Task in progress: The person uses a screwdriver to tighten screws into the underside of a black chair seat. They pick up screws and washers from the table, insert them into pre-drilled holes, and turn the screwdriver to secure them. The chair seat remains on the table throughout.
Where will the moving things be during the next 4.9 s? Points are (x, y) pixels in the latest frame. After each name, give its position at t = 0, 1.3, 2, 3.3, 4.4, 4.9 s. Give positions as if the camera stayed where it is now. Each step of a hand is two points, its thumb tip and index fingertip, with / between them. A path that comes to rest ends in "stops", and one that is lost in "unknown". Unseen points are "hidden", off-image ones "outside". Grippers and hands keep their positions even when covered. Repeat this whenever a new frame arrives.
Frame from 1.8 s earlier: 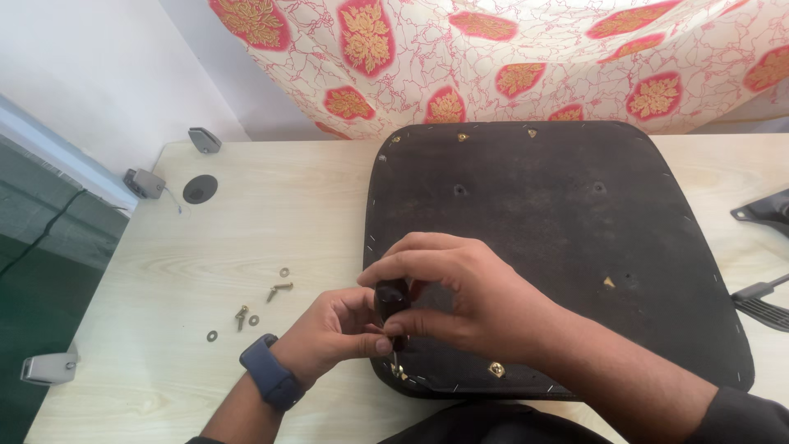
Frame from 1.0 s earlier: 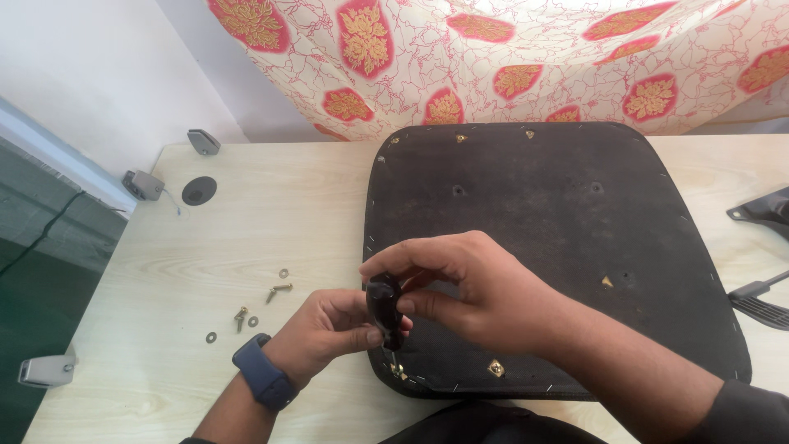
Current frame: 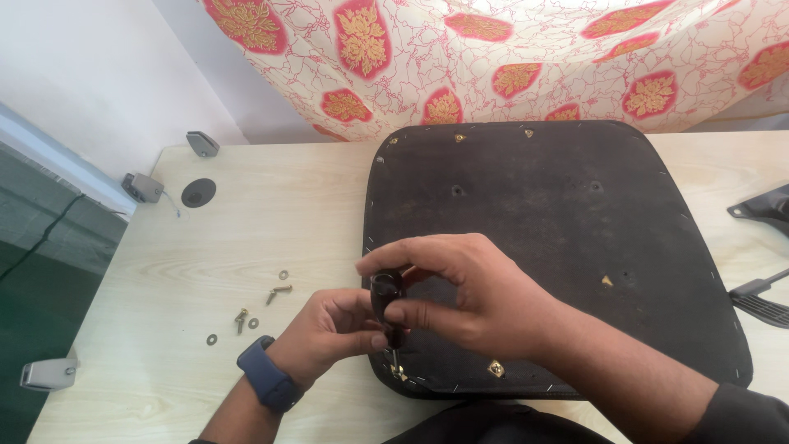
left hand: (386, 339)/(398, 316) (380, 331)/(399, 313) (387, 335)/(400, 314) (381, 333)/(406, 317) (395, 394)/(415, 351) (403, 372)/(405, 360)
right hand: (392, 314)/(365, 270) (401, 301)/(360, 268) (389, 312)/(361, 281) (401, 297)/(361, 282) (403, 296)/(391, 285) (415, 288)/(402, 276)

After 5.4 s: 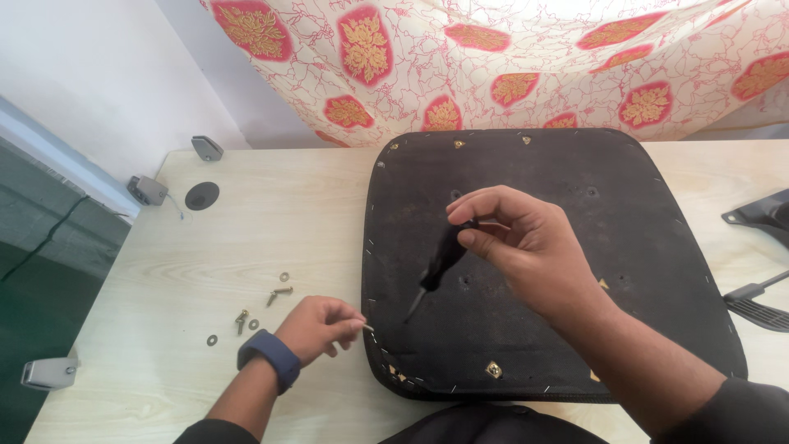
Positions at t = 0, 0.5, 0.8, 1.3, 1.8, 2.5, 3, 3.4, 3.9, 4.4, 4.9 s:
black-handled screwdriver: (440, 264) (476, 263) (475, 270) (477, 272) (479, 268) (512, 266) (533, 292) (505, 323) (505, 320) (488, 319) (482, 320)
black chair seat: (539, 258) (539, 258) (539, 258) (539, 258) (539, 258) (539, 258) (535, 264) (547, 278) (551, 266) stops
short metal screw: (367, 328) (312, 317) (308, 308) (311, 308) stops
left hand: (357, 322)/(360, 325) (312, 312)/(305, 314) (299, 298)/(297, 305) (337, 302)/(341, 301) (410, 314)/(408, 292) (465, 363)/(458, 320) (422, 398)/(450, 312) (432, 396)/(449, 310) (463, 346)/(485, 323) (479, 361)/(485, 355) (471, 359)/(484, 352)
right hand: (462, 239)/(456, 222) (513, 227)/(507, 217) (517, 235)/(510, 227) (522, 235)/(519, 220) (524, 229)/(518, 228) (528, 254)/(532, 225) (547, 279)/(543, 244) (511, 325)/(494, 280) (509, 328)/(492, 283) (496, 340)/(479, 295) (488, 338)/(470, 292)

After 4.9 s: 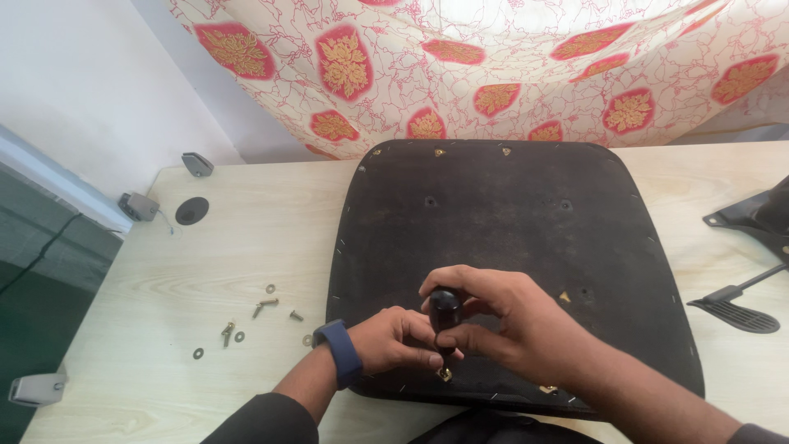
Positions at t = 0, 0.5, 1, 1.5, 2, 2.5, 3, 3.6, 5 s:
short metal screw: (445, 374) (445, 367) (447, 366) (448, 365) (448, 369) (451, 366) (453, 366) (451, 367) (446, 334)
left hand: (440, 363)/(454, 355) (432, 344)/(451, 317) (455, 352)/(463, 325) (447, 343)/(449, 322) (444, 336)/(461, 315) (439, 331)/(452, 303) (439, 328)/(452, 301) (441, 329)/(456, 303) (432, 338)/(452, 310)
right hand: (442, 340)/(425, 295) (460, 323)/(429, 289) (443, 327)/(421, 291) (443, 318)/(422, 273) (460, 312)/(428, 271) (470, 306)/(429, 283) (459, 315)/(427, 285) (459, 310)/(433, 281) (447, 321)/(423, 290)

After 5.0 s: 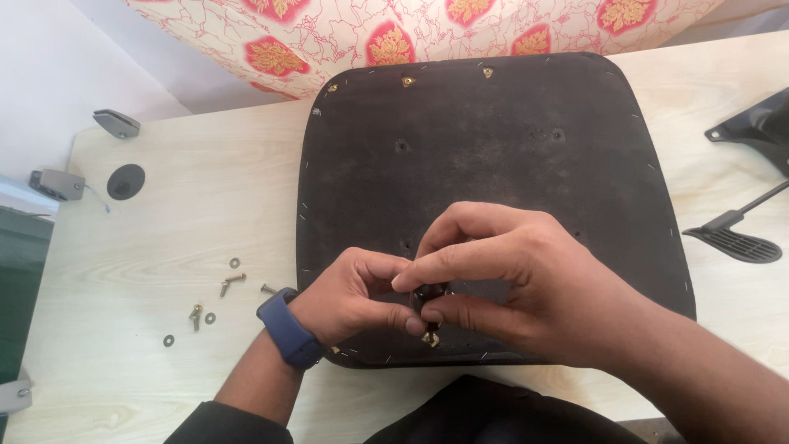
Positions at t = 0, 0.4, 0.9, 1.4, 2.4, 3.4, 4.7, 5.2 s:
short metal screw: (430, 338) (429, 341) (427, 345) (415, 344) (436, 356) stops
left hand: (416, 325)/(437, 289) (412, 315)/(433, 287) (423, 334)/(444, 297) (413, 324)/(429, 285) (423, 320)/(437, 285) (433, 312)/(453, 281) (427, 321)/(438, 274) (425, 323)/(438, 271)
right hand: (430, 321)/(399, 287) (443, 318)/(401, 282) (433, 330)/(399, 302) (432, 343)/(401, 303) (443, 309)/(408, 280) (459, 306)/(422, 283) (453, 292)/(420, 268) (442, 302)/(410, 269)

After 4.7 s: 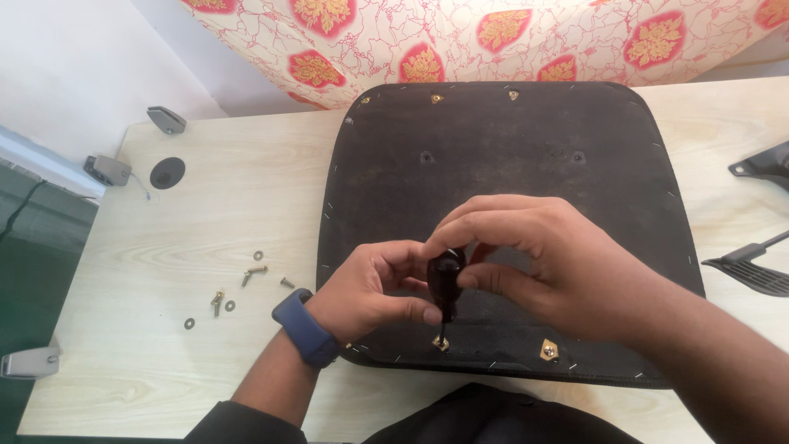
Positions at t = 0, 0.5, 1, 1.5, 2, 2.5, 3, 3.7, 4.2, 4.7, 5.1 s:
left hand: (435, 317)/(449, 273) (433, 318)/(449, 270) (437, 315)/(449, 282) (436, 310)/(451, 274) (435, 323)/(450, 289) (432, 319)/(445, 285) (436, 321)/(437, 282) (437, 325)/(441, 289) (435, 328)/(451, 294) (436, 325)/(450, 300) (431, 323)/(455, 302)
right hand: (462, 284)/(431, 259) (450, 294)/(422, 261) (455, 300)/(432, 279) (452, 304)/(415, 267) (443, 296)/(413, 246) (451, 293)/(420, 231) (431, 306)/(411, 225) (436, 291)/(426, 252) (439, 299)/(409, 260) (439, 297)/(410, 270) (446, 294)/(413, 264)

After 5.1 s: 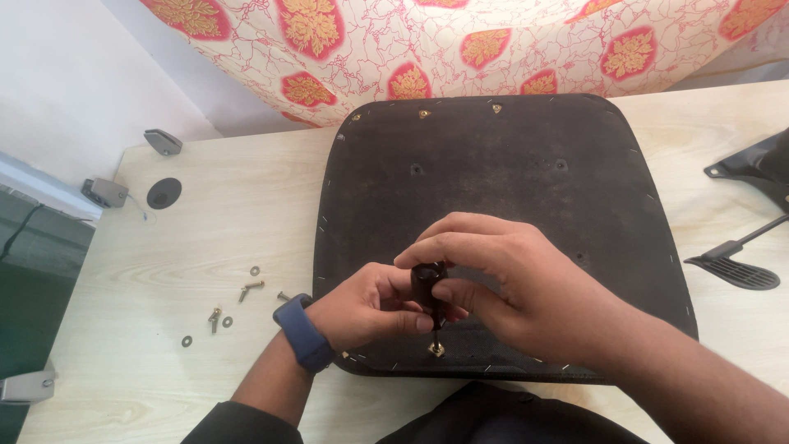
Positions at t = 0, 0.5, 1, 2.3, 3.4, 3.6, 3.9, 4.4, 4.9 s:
left hand: (427, 325)/(449, 304) (423, 320)/(441, 296) (429, 319)/(445, 289) (426, 329)/(438, 286) (428, 316)/(440, 288) (428, 319)/(436, 291) (420, 320)/(431, 295) (422, 332)/(434, 299) (422, 327)/(439, 298)
right hand: (440, 295)/(408, 267) (445, 289)/(410, 260) (445, 291)/(408, 249) (436, 301)/(407, 258) (443, 292)/(426, 244) (434, 304)/(414, 243) (431, 304)/(408, 264) (431, 322)/(395, 277) (440, 300)/(408, 269)

